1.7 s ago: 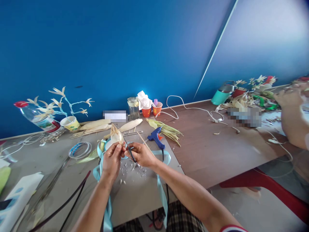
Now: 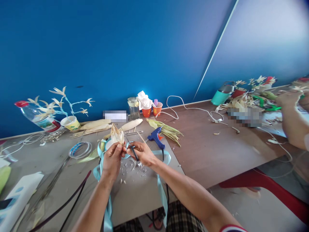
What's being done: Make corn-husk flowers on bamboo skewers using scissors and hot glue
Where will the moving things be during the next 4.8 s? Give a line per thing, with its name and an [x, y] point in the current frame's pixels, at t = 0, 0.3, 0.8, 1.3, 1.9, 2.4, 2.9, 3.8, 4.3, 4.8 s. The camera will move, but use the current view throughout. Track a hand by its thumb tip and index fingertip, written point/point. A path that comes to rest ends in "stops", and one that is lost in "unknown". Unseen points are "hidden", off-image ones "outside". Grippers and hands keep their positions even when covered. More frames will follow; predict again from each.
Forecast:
black-handled scissors: [131, 146] [129, 146] [129, 146] [129, 147] [128, 147] [127, 147] [135, 140] [135, 140] [134, 140] [125, 150]
left hand: [122, 144]/[125, 145] [122, 144]/[124, 146] [121, 144]/[123, 145] [121, 144]/[123, 146] [121, 144]/[122, 147] [121, 144]/[122, 147] [120, 144]/[122, 145] [120, 143]/[122, 142] [122, 145]/[123, 145] [118, 144]/[119, 143]
right hand: [125, 152]/[126, 151] [125, 153]/[125, 152] [124, 153]/[126, 152] [125, 154]/[126, 152] [124, 154]/[125, 152] [123, 154]/[124, 153] [133, 146]/[135, 144] [132, 144]/[131, 141] [129, 147]/[130, 141] [125, 158]/[124, 154]

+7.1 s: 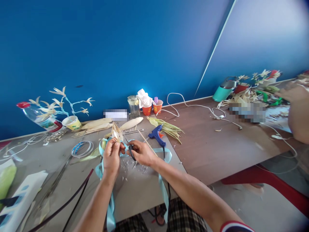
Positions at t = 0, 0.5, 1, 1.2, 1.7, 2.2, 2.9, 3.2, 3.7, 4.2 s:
black-handled scissors: [129, 145] [140, 132] [140, 131] [141, 131] [143, 133] [142, 134] [141, 135] [139, 139] stops
small corn-husk flower: [118, 137] [119, 138] [120, 138] [122, 137] [124, 137] [127, 137] stops
bamboo stick: [147, 142] hidden hidden hidden hidden hidden [148, 160] stops
left hand: [118, 142]/[118, 140] [122, 143]/[120, 139] [124, 143]/[123, 137] [124, 143]/[125, 138] [127, 144]/[128, 139] [128, 144]/[126, 144] stops
right hand: [129, 151]/[127, 147] [140, 139]/[141, 134] [140, 138]/[140, 133] [142, 138]/[142, 133] [144, 138]/[146, 136] [143, 140]/[143, 140] [143, 140]/[144, 139] [141, 140]/[144, 139] [142, 138]/[144, 141] [142, 140]/[143, 142]

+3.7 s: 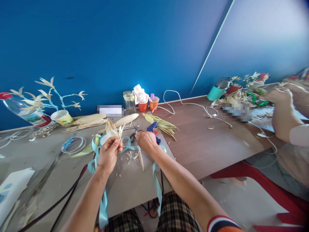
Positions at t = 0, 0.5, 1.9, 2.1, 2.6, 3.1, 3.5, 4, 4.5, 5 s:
small corn-husk flower: [120, 133] [121, 133] [121, 133] [120, 133] [118, 132] [119, 132] [119, 134] [121, 133] [126, 133] [128, 135]
left hand: [120, 140]/[119, 141] [121, 140]/[120, 141] [122, 140]/[120, 142] [121, 139]/[120, 141] [119, 140]/[118, 143] [119, 139]/[118, 143] [119, 140]/[119, 142] [121, 140]/[121, 142] [125, 141]/[124, 141] [129, 144]/[126, 142]
right hand: [137, 134]/[139, 138] [136, 136]/[138, 139] [138, 140]/[134, 141] [137, 154]/[133, 152] [135, 156]/[130, 157] [135, 150]/[131, 148] [143, 152]/[139, 153] [134, 144]/[130, 144] [131, 138]/[130, 140] [131, 138]/[129, 142]

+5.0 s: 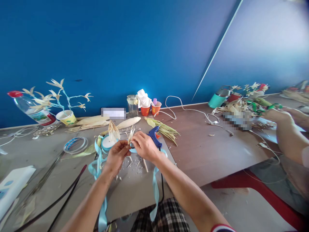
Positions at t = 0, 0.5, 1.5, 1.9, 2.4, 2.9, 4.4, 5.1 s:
small corn-husk flower: [130, 137] [127, 135] [130, 136] [131, 136] [126, 135] [124, 140] [129, 141] [130, 145]
left hand: [131, 146]/[129, 144] [128, 143]/[127, 143] [131, 145]/[129, 145] [132, 146]/[130, 144] [127, 142]/[126, 144] [122, 144]/[121, 144] [129, 147]/[127, 146] [130, 147]/[130, 148]
right hand: [134, 140]/[131, 144] [132, 140]/[131, 144] [133, 142]/[131, 145] [136, 143]/[131, 145] [136, 140]/[132, 135] [123, 147]/[125, 146] [129, 141]/[133, 145] [137, 137]/[139, 140]

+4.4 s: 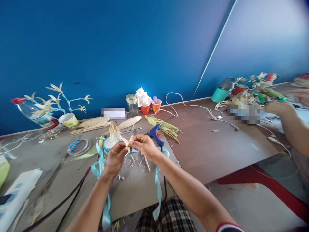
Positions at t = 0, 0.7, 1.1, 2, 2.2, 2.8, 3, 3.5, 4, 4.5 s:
small corn-husk flower: [129, 142] [130, 146] [126, 144] [122, 141] [121, 140] [121, 140] [121, 139] [120, 137] stops
blue hot glue gun: [154, 133] [154, 133] [154, 133] [154, 131] [153, 132] [155, 130] [175, 116] [147, 130] [141, 145] [139, 147]
green corn husk bundle: [165, 128] [165, 128] [165, 128] [165, 128] [165, 128] [163, 127] [156, 137] [167, 130] stops
left hand: [129, 147]/[128, 147] [130, 148]/[130, 148] [127, 148]/[127, 149] [123, 146]/[122, 147] [122, 146]/[121, 145] [122, 145]/[121, 146] [121, 145]/[121, 145] [121, 143]/[121, 146] [121, 143]/[120, 144] [121, 143]/[120, 144]
right hand: [128, 143]/[132, 146] [137, 138]/[139, 141] [140, 131]/[141, 134] [153, 135]/[157, 130] [153, 142]/[158, 135] [159, 138]/[158, 132] [175, 124]/[168, 121] [144, 142]/[141, 138] [143, 153]/[146, 149] [141, 154]/[143, 151]

